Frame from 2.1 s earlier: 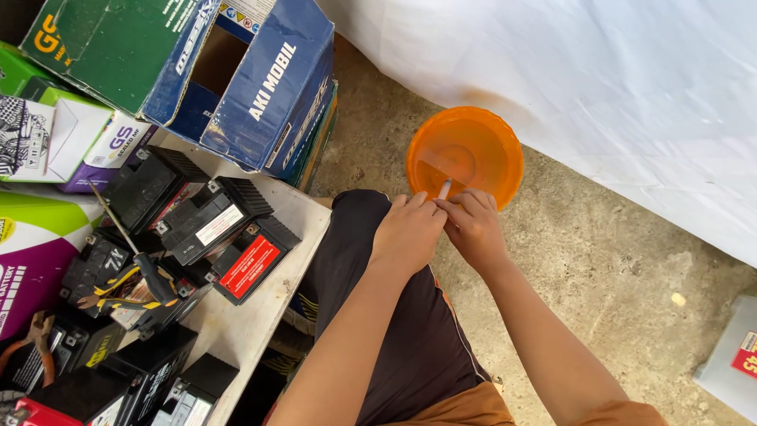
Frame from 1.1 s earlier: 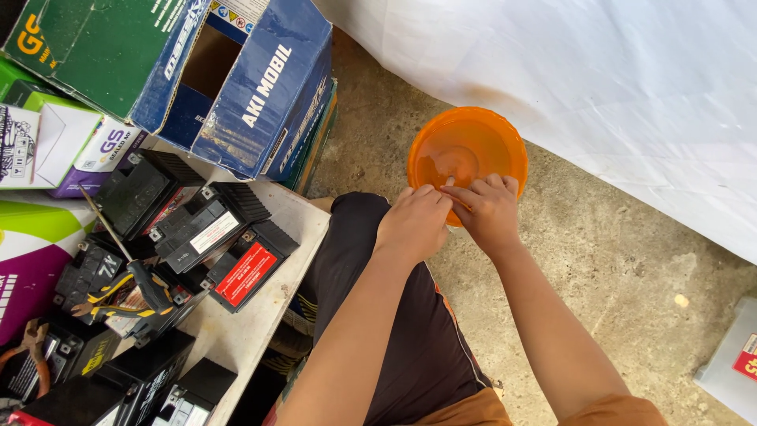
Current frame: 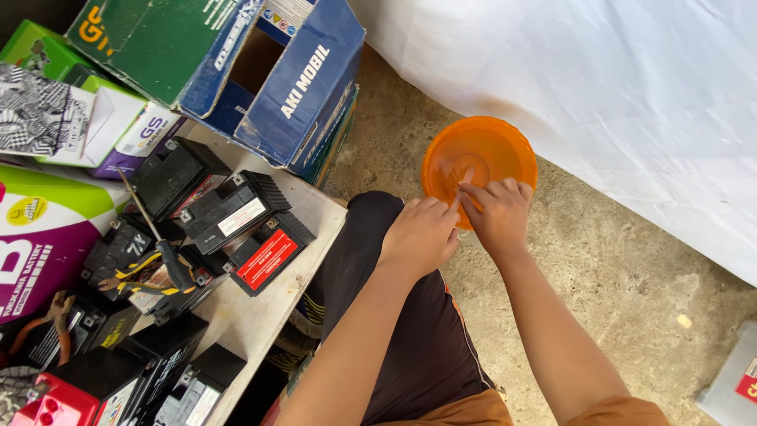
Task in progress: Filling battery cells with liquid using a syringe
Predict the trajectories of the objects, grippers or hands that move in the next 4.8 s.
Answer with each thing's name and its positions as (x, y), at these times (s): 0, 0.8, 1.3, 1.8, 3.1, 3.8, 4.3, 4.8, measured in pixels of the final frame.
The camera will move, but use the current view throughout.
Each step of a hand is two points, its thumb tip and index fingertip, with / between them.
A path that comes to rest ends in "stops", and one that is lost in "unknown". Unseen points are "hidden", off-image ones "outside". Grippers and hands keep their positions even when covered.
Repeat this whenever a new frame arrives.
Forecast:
clear plastic syringe: (458, 198) (394, 246) (250, 336) outside outside (45, 413) outside outside
black battery with red top: (69, 396) (69, 396) (69, 396) (105, 396) (151, 354) (132, 369) (144, 357) (152, 352)
left hand: (451, 229)/(448, 224) (370, 361)/(362, 323) outside outside outside/(8, 412) outside outside/(13, 411) outside/(26, 406)
right hand: (459, 193)/(462, 189) (385, 239)/(382, 233) (249, 344)/(230, 327) outside outside (103, 425)/(11, 415) outside outside

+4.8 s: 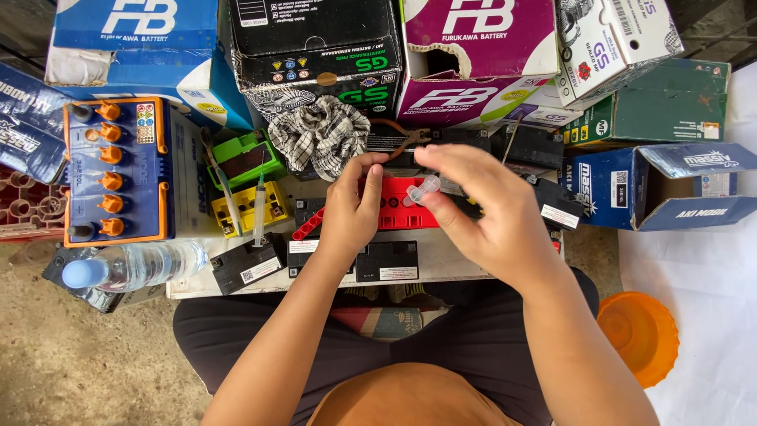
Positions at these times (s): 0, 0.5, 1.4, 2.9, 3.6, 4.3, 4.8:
clear plastic syringe: (422, 189) (420, 196) (417, 194) (408, 194) (406, 196) (417, 197) (418, 197)
right hand: (425, 198)/(423, 157) (420, 156)/(399, 139) (417, 171)/(393, 150) (409, 187)/(395, 162) (402, 190)/(394, 158) (415, 216)/(403, 149) (414, 206)/(397, 171)

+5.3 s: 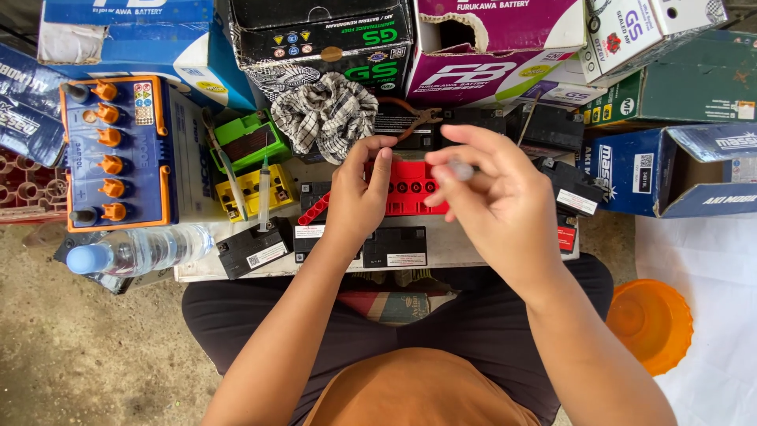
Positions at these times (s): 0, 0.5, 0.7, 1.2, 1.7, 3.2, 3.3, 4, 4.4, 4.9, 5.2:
clear plastic syringe: (457, 172) (497, 248) (477, 264) (469, 265) (485, 272) (645, 345) (644, 342) (646, 343) (639, 340) stops
black battery with red top: (406, 189) (407, 197) (409, 203) (411, 198) (409, 196) (419, 182) stops
left hand: (389, 155)/(393, 145) (410, 229)/(403, 165) (409, 233)/(407, 174) (418, 232)/(413, 170) (418, 232)/(412, 161) (593, 359)/(610, 348) (598, 358)/(610, 347) (609, 353)/(617, 343) (607, 355)/(615, 343) (603, 348)/(610, 337) (602, 348)/(611, 339)
right hand: (439, 184)/(449, 135) (480, 263)/(492, 238) (465, 275)/(467, 253) (459, 286)/(467, 254) (479, 281)/(494, 251) (613, 354)/(649, 333) (612, 351)/(650, 330) (630, 344)/(639, 339) (622, 344)/(629, 336) (622, 343)/(628, 336) (626, 341)/(634, 334)

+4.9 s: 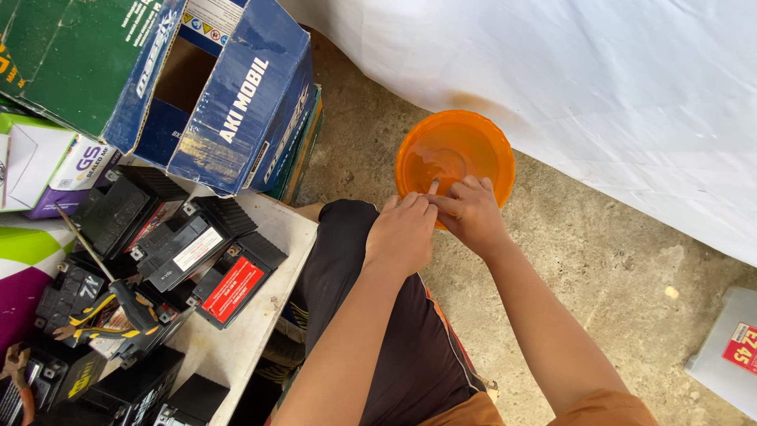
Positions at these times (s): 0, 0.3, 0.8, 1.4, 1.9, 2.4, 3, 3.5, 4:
clear plastic syringe: (433, 189) (434, 188) (434, 193) (437, 193) (435, 210) (385, 251) outside outside outside
left hand: (425, 231)/(426, 209) (426, 231)/(428, 210) (425, 230)/(427, 217) (424, 244)/(425, 226) (401, 279)/(402, 265) (350, 381)/(350, 349) outside outside outside
right hand: (434, 206)/(428, 200) (434, 200)/(427, 193) (434, 196)/(430, 188) (438, 194)/(431, 189) (428, 207)/(419, 197) (374, 246)/(371, 235) outside outside outside

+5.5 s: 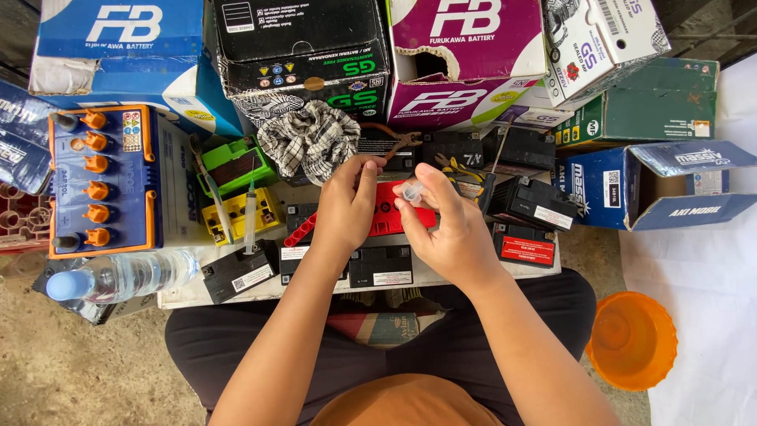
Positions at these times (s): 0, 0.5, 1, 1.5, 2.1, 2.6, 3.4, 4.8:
black battery with red top: (393, 208) (393, 208) (393, 209) (393, 208) (393, 209) (396, 208) (413, 207) (413, 207)
left hand: (370, 166)/(386, 166) (368, 167)/(385, 165) (369, 167)/(384, 166) (369, 166)/(385, 166) (369, 167)/(385, 165) (372, 167)/(381, 160) (422, 224)/(413, 177) (410, 200)/(424, 172)
right hand: (405, 201)/(421, 161) (405, 199)/(422, 158) (404, 201)/(416, 164) (403, 199)/(410, 165) (400, 199)/(405, 170) (440, 213)/(478, 167) (502, 204)/(525, 185) (514, 205)/(526, 188)

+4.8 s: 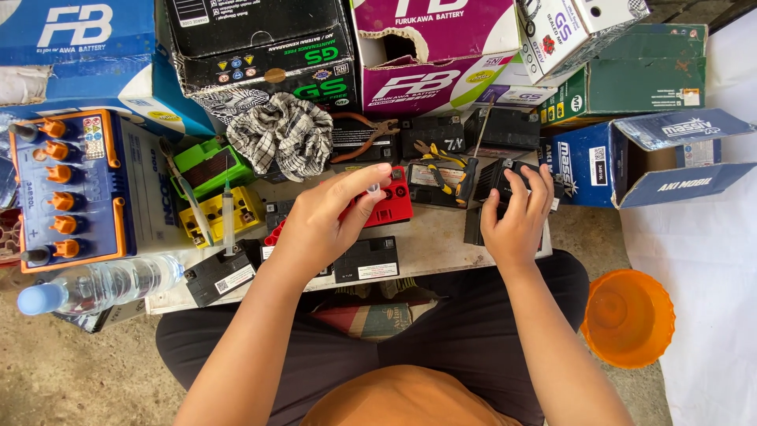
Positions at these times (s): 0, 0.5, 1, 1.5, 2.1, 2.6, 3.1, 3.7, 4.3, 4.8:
left hand: (377, 193)/(387, 163) (378, 194)/(388, 170) (380, 193)/(390, 169) (380, 193)/(392, 167) (395, 195)/(407, 163) (378, 179)/(369, 139) (380, 169)/(371, 136) (377, 173)/(366, 150) (372, 174)/(357, 152) (379, 174)/(361, 148)

